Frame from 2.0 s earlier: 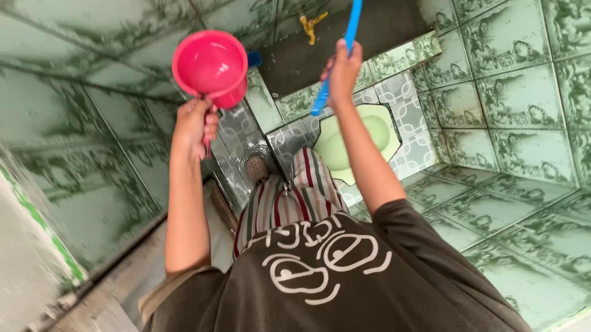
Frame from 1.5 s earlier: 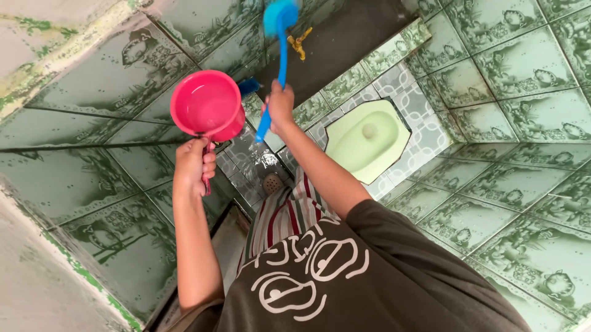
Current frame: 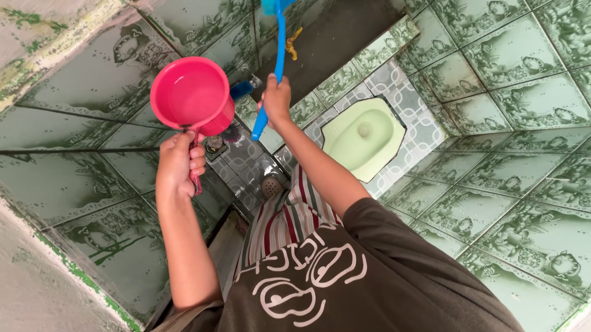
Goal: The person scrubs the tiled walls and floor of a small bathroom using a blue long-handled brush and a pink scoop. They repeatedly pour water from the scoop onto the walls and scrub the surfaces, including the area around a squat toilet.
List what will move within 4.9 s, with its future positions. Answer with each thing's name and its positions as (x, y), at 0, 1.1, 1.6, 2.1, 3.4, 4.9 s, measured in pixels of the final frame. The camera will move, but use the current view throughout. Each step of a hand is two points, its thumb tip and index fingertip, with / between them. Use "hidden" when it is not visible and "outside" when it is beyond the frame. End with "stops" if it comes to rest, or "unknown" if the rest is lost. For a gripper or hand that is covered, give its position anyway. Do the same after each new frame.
blue long-handled brush: (280, 57) (286, 60) (292, 59) (280, 62) (278, 51) (285, 53)

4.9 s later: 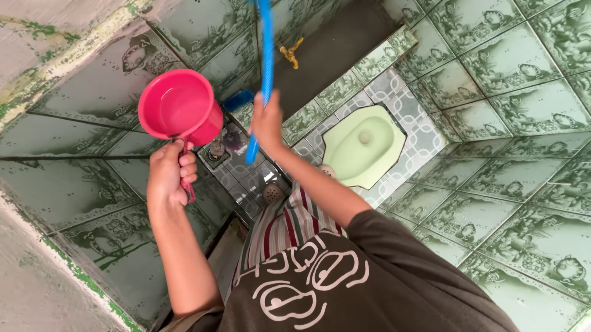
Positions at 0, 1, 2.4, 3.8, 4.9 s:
pink plastic scoop: (180, 111) (183, 112) (171, 117) (141, 134) (144, 143)
blue long-handled brush: (268, 66) (263, 76) (280, 69) (233, 99) (240, 112)
left hand: (182, 141)/(190, 147) (185, 143)/(193, 147) (178, 147)/(184, 154) (156, 160)/(166, 164) (164, 166)/(175, 168)
right hand: (259, 97)/(260, 101) (258, 111)/(259, 114) (273, 79)/(275, 89) (235, 124)/(236, 129) (247, 135)/(251, 141)

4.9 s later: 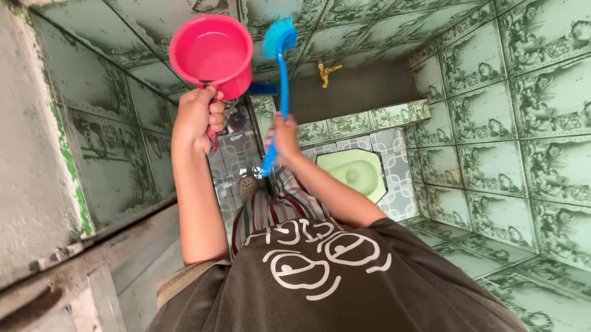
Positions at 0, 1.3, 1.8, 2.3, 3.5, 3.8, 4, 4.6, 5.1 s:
pink plastic scoop: (212, 57) (244, 35) (197, 64) (218, 56) (214, 60) (218, 59) (217, 62) (213, 65) (210, 66)
blue long-handled brush: (284, 90) (362, 51) (355, 45) (339, 45) (346, 52) (333, 54) (371, 50) (357, 47) (360, 40)
left hand: (214, 88)/(221, 95) (250, 54)/(248, 49) (211, 88)/(207, 83) (225, 86)/(225, 81) (225, 86)/(228, 86) (228, 87)/(231, 87) (227, 88)/(228, 88) (223, 88)/(221, 86) (220, 92)/(222, 91)
right hand: (278, 112)/(276, 118) (381, 71)/(381, 56) (374, 65)/(363, 48) (359, 64)/(350, 46) (365, 72)/(355, 58) (355, 71)/(349, 55) (390, 68)/(387, 52) (377, 64)/(388, 60) (379, 57)/(395, 55)

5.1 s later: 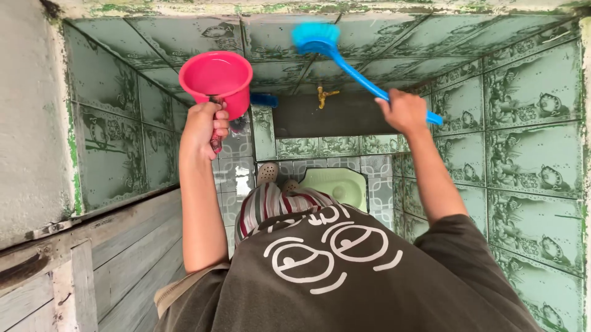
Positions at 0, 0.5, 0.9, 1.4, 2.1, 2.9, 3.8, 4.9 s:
pink plastic scoop: (217, 81) (218, 81) (224, 81) (225, 76) (241, 78) (221, 75) (238, 77) (237, 77)
blue long-handled brush: (363, 81) (353, 87) (314, 81) (322, 85) (347, 90) (308, 87) (370, 80) (346, 76)
left hand: (222, 107)/(225, 106) (222, 107)/(225, 108) (228, 106)/(230, 107) (229, 102)/(231, 103) (247, 94)/(247, 94) (231, 92)/(227, 91) (242, 100)/(243, 99) (241, 100)/(243, 99)
right hand: (377, 100)/(393, 101) (365, 103)/(380, 107) (330, 96)/(347, 97) (336, 101)/(351, 104) (362, 110)/(376, 114) (322, 102)/(337, 104) (379, 97)/(395, 104) (360, 93)/(378, 97)

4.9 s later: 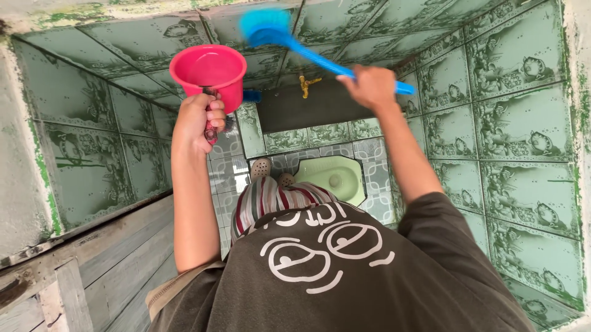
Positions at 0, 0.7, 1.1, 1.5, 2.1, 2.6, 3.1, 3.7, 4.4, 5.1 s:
pink plastic scoop: (209, 75) (202, 78) (211, 77) (174, 85) (163, 85) (159, 86) (167, 93) (164, 100) (174, 98) (194, 92)
blue long-handled brush: (323, 62) (363, 58) (301, 56) (341, 57) (340, 71) (268, 70) (266, 81) (266, 85) (287, 87) (306, 82)
left hand: (216, 98)/(218, 97) (212, 101)/(212, 99) (218, 100)/(219, 98) (186, 107)/(189, 105) (177, 109)/(180, 106) (175, 110)/(176, 108) (181, 115)/(182, 114) (179, 123)/(178, 122) (188, 120)/(188, 119) (207, 114)/(208, 112)
right hand: (339, 77)/(358, 80) (378, 76)/(397, 80) (322, 70)/(341, 72) (358, 71)/(379, 73) (348, 81)/(369, 82) (281, 83)/(301, 82) (276, 93)/(295, 92) (276, 97)/(297, 101) (298, 100)/(316, 99) (330, 108)/(328, 104)

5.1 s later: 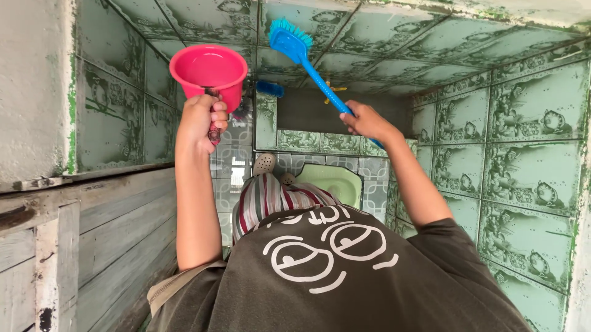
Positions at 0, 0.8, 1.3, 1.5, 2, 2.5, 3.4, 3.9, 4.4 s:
pink plastic scoop: (210, 75) (221, 69) (255, 23) (242, 40) (288, 37) (241, 53) (256, 48) (237, 59) (250, 55)
blue long-handled brush: (323, 87) (344, 60) (383, 83) (379, 83) (384, 90) (385, 91) (375, 83) (389, 80) (382, 100)
left hand: (218, 100)/(220, 98) (225, 99)/(219, 97) (266, 50)/(265, 46) (254, 65)/(255, 60) (294, 54)/(295, 56) (252, 70)/(251, 71) (265, 73)/(261, 67) (239, 87)/(236, 84) (250, 78)/(252, 77)
right hand: (342, 117)/(341, 112) (367, 91)/(361, 70) (402, 111)/(399, 96) (398, 110)/(395, 96) (405, 123)/(400, 107) (403, 125)/(400, 108) (390, 118)/(393, 118) (400, 101)/(421, 108) (388, 125)/(399, 138)

